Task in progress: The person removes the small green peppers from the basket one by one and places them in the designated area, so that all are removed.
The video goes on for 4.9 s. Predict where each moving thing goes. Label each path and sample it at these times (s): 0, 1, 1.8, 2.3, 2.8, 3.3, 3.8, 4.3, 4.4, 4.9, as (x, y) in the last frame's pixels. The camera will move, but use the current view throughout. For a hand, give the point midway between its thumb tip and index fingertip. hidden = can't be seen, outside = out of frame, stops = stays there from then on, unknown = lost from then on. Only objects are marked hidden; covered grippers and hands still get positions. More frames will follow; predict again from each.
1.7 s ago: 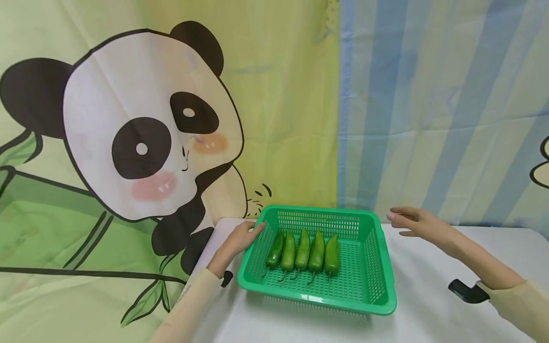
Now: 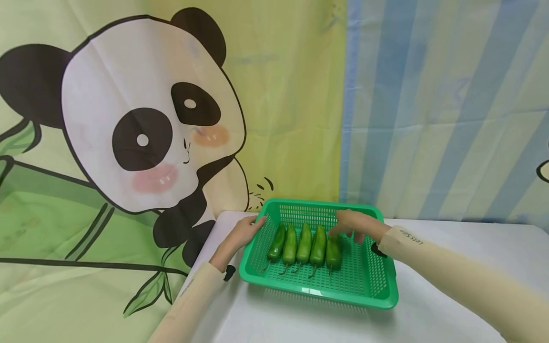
green pepper: (334, 251) (334, 251) (339, 257) (334, 255) (333, 253) (339, 245) (355, 237) (380, 236) (386, 237) (413, 245)
right hand: (332, 224) (330, 230) (330, 240) (329, 238) (327, 231) (333, 224) (351, 212) (376, 212) (383, 211) (409, 226)

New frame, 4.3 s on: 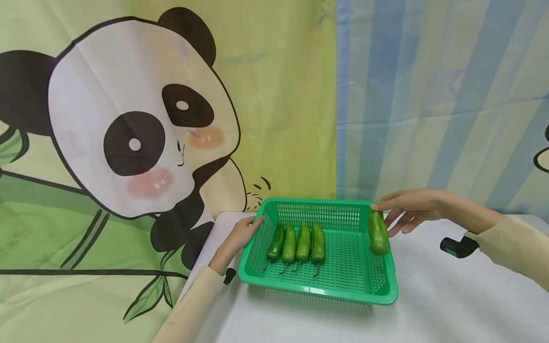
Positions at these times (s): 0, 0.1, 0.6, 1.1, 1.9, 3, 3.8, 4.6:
green pepper: (377, 232) (384, 233) (409, 240) (413, 254) (411, 255) (406, 247) stops
right hand: (374, 208) (380, 207) (407, 221) (409, 237) (409, 241) (406, 220) (381, 208) (344, 211)

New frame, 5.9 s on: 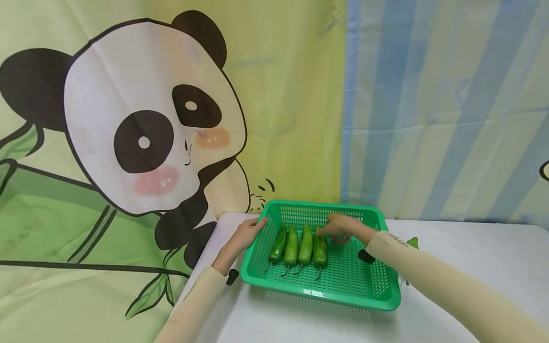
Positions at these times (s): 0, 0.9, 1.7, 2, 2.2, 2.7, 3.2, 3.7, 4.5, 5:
green pepper: (320, 249) (322, 251) (326, 253) (326, 251) (326, 250) (332, 244) (344, 238) (360, 236) (395, 238) (419, 243)
right hand: (320, 231) (317, 236) (317, 235) (319, 233) (320, 231) (327, 225) (338, 219) (355, 216) (392, 218) (417, 223)

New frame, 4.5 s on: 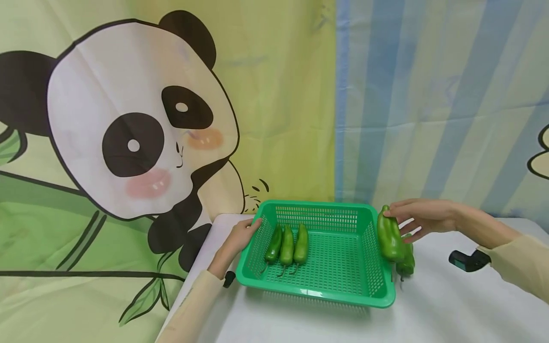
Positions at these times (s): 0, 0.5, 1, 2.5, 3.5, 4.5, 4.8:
green pepper: (389, 235) (409, 237) (422, 250) (416, 254) stops
right hand: (386, 215) (410, 219) (424, 233) (420, 243) (424, 222) (395, 206) (383, 201)

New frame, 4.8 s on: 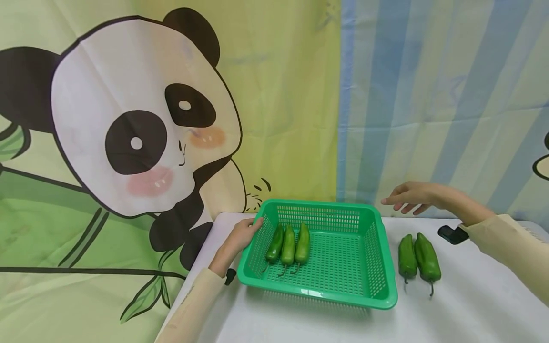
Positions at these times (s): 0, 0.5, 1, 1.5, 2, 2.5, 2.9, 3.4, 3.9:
right hand: (386, 202) (362, 207) (340, 217) (323, 227) (312, 233) (305, 232) (302, 234) stops

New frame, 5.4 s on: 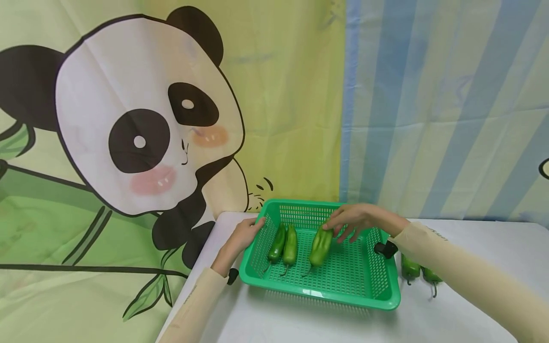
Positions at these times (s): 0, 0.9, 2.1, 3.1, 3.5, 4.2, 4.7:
green pepper: (321, 246) (354, 242) (451, 268) (457, 269) (451, 265) stops
right hand: (323, 229) (356, 223) (446, 247) (453, 250) (445, 247) stops

